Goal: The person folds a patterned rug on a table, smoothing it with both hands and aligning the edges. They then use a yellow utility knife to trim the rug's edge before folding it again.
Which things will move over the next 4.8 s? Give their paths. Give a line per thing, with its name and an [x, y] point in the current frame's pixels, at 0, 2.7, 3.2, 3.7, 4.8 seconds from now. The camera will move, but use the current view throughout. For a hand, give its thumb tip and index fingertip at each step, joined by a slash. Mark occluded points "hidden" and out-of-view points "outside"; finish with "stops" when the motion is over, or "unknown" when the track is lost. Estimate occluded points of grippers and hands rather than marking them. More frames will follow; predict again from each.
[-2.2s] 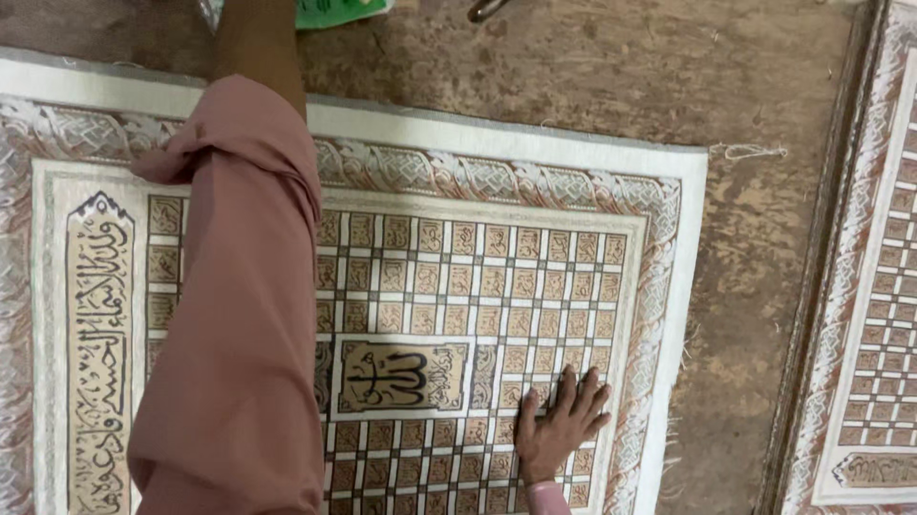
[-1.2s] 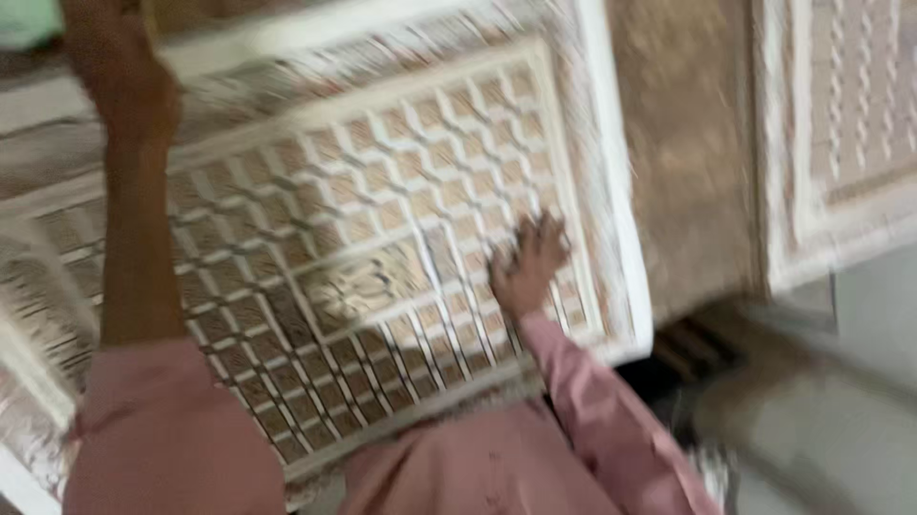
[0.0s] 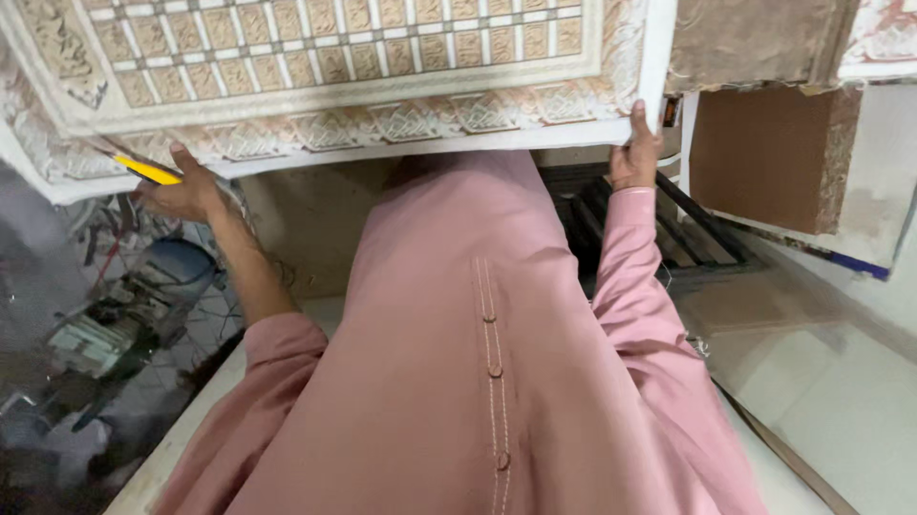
patterned calligraphy rug with white border: [344, 64] [408, 5] [369, 95] [412, 108] [458, 66]
yellow utility knife: [140, 166] hidden [192, 117] [305, 58] hidden
right hand: [638, 93]/[638, 86] [437, 137]/[443, 77] [528, 133]/[579, 110] [579, 122]/[580, 107] unknown

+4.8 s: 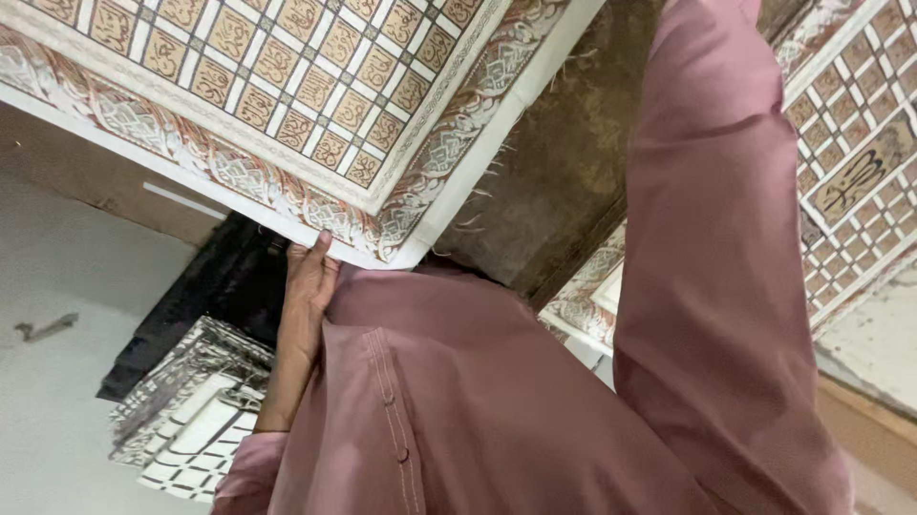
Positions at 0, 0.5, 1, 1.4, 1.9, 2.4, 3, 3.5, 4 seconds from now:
patterned calligraphy rug with white border: [287, 93] [347, 112] [450, 92] [443, 88] [450, 97] [450, 97] [447, 101] [440, 122] [452, 114]
left hand: [333, 231]/[323, 211] [324, 229]/[316, 214] [330, 216]/[328, 205] [332, 216]/[332, 201] [336, 218]/[340, 206] [334, 216]/[332, 202] [335, 212]/[339, 204] [334, 219]/[332, 203] [343, 224]/[342, 212]

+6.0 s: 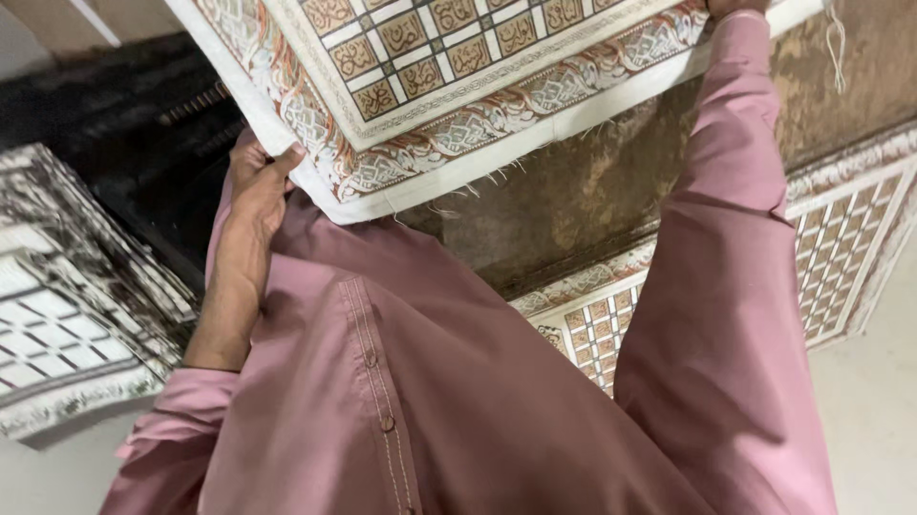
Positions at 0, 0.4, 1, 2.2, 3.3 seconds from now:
patterned calligraphy rug with white border: [458, 72] [471, 92] outside [508, 7] outside
left hand: [305, 148]/[299, 133] [314, 146]/[313, 132] [335, 126]/[339, 116] [324, 97]/[338, 112] outside
right hand: outside/[679, 3] [409, 95]/outside [302, 175]/[309, 75] [307, 150]/[327, 52] [331, 60]/outside

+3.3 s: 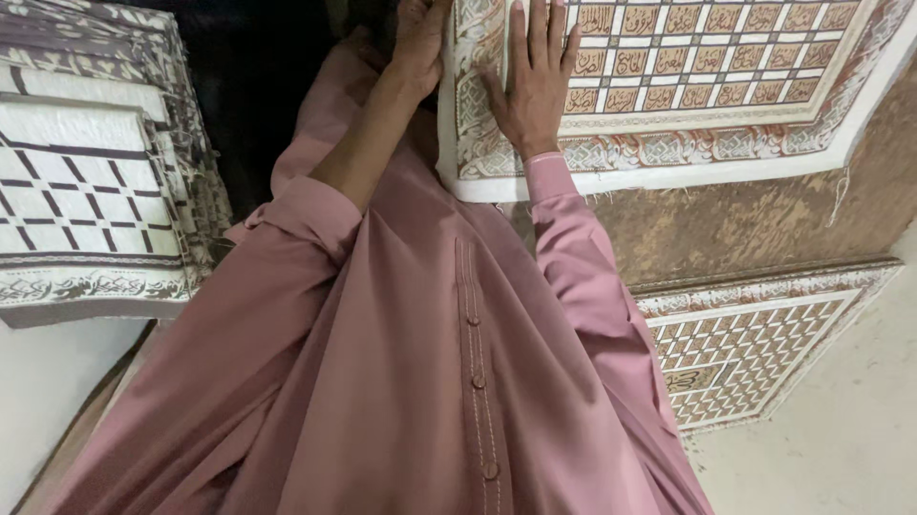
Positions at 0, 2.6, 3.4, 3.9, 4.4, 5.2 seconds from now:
patterned calligraphy rug with white border: [688, 72] outside outside outside outside outside
right hand: [483, 59]/[524, 1] outside outside outside outside outside

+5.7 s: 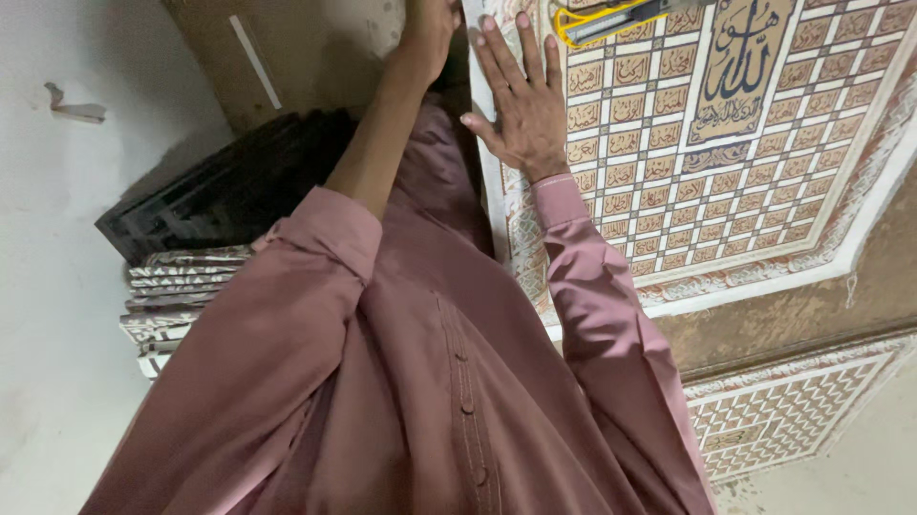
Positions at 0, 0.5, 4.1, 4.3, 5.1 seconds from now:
patterned calligraphy rug with white border: [724, 107] [737, 75] outside outside outside
right hand: [455, 117]/[480, 37] [464, 114]/[500, 37] outside outside [484, 222]/[470, 257]

